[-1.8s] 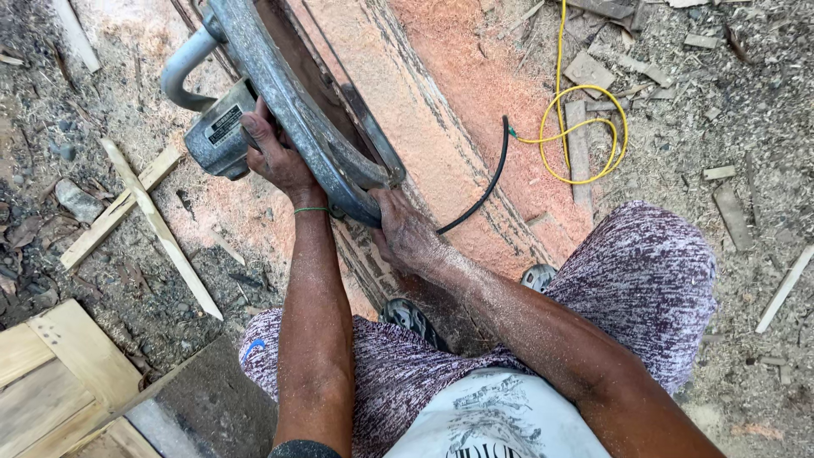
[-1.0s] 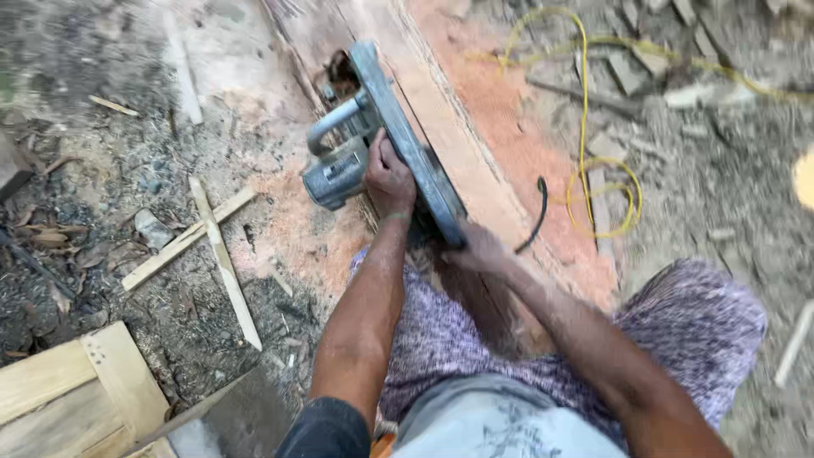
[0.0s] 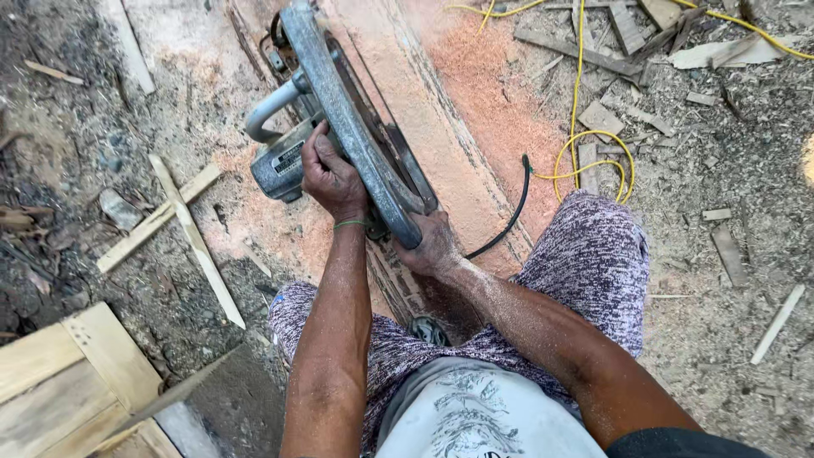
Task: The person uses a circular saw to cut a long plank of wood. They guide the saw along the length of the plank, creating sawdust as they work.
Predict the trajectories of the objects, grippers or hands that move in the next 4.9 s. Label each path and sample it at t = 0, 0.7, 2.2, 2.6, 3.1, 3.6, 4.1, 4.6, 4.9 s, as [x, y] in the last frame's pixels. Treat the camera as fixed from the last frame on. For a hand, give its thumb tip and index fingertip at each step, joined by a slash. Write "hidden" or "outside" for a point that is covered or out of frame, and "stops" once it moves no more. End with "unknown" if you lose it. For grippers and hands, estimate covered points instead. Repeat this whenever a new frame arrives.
right hand: [396, 244]/[398, 225] [390, 234]/[391, 217] [395, 237]/[398, 216] [398, 236]/[401, 210] stops

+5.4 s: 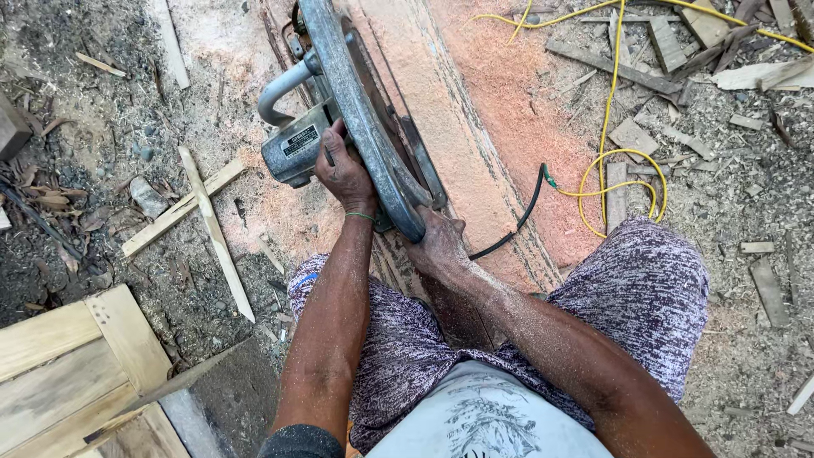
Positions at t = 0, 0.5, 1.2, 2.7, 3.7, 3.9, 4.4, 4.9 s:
grey circular saw: [354, 117] [352, 112] [350, 110] [350, 103] [351, 107] [365, 136] [359, 126] [355, 124]
left hand: [325, 131]/[342, 118] [323, 127]/[340, 113] [351, 166]/[349, 166] [412, 184]/[362, 153] [413, 189]/[368, 160] [421, 210]/[395, 188] [428, 209]/[402, 192] [425, 203]/[388, 184]

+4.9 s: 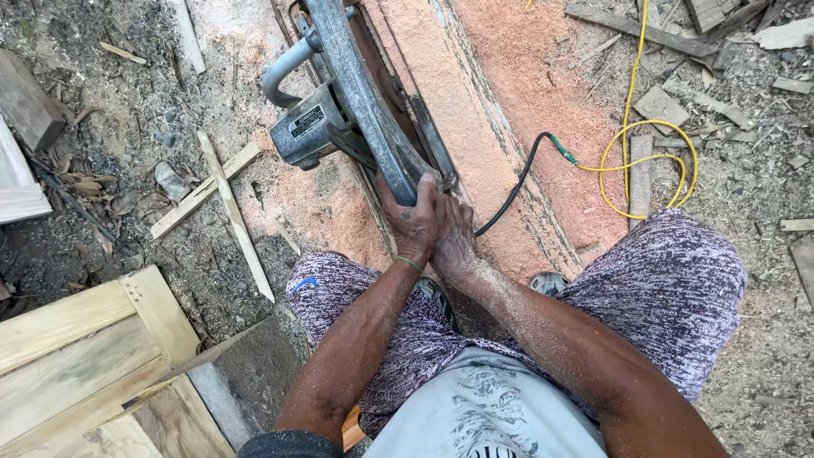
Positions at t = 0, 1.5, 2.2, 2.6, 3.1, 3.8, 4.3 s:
grey circular saw: [359, 99] [343, 68] [339, 67] [334, 63] [334, 57] [330, 47] [328, 41]
left hand: [428, 179]/[391, 160] [410, 141]/[375, 123] [407, 135]/[373, 117] [407, 132]/[369, 112] [391, 100]/[341, 94] [380, 94]/[347, 86] [379, 88]/[339, 81]
right hand: [419, 232]/[434, 197] [403, 205]/[417, 165] [400, 204]/[414, 159] [395, 200]/[412, 151] [397, 188]/[409, 152] [397, 188]/[408, 151] [394, 179]/[404, 146]

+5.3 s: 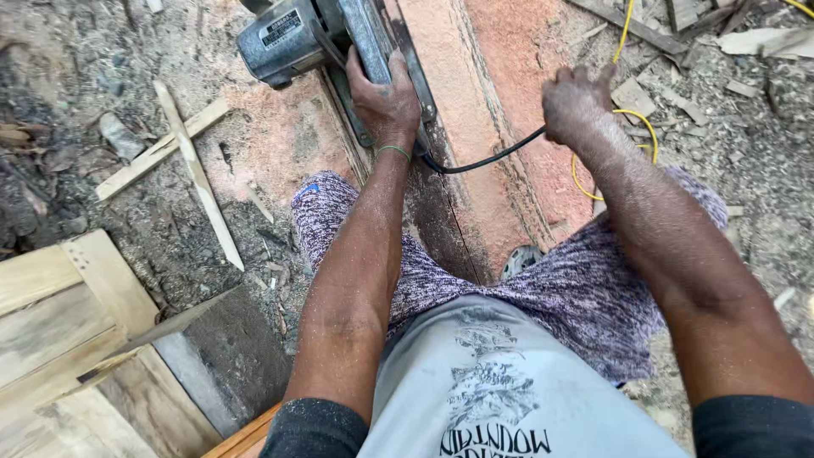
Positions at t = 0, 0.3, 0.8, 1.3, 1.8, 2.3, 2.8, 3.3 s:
grey circular saw: [341, 38] [342, 19] outside outside [348, 4] [350, 5] outside [329, 4]
left hand: [396, 61]/[351, 52] [397, 61]/[351, 53] [397, 57]/[356, 47] [394, 57]/[358, 45] [392, 58]/[353, 47] [393, 54]/[359, 42] [389, 47]/[354, 36] [397, 54]/[344, 39]
right hand: [540, 123]/[541, 94] [409, 167]/[421, 134] [401, 142]/[406, 123] [399, 144]/[408, 121] [396, 141]/[407, 121] [387, 147]/[402, 127] [382, 139]/[396, 122] [392, 143]/[400, 120]

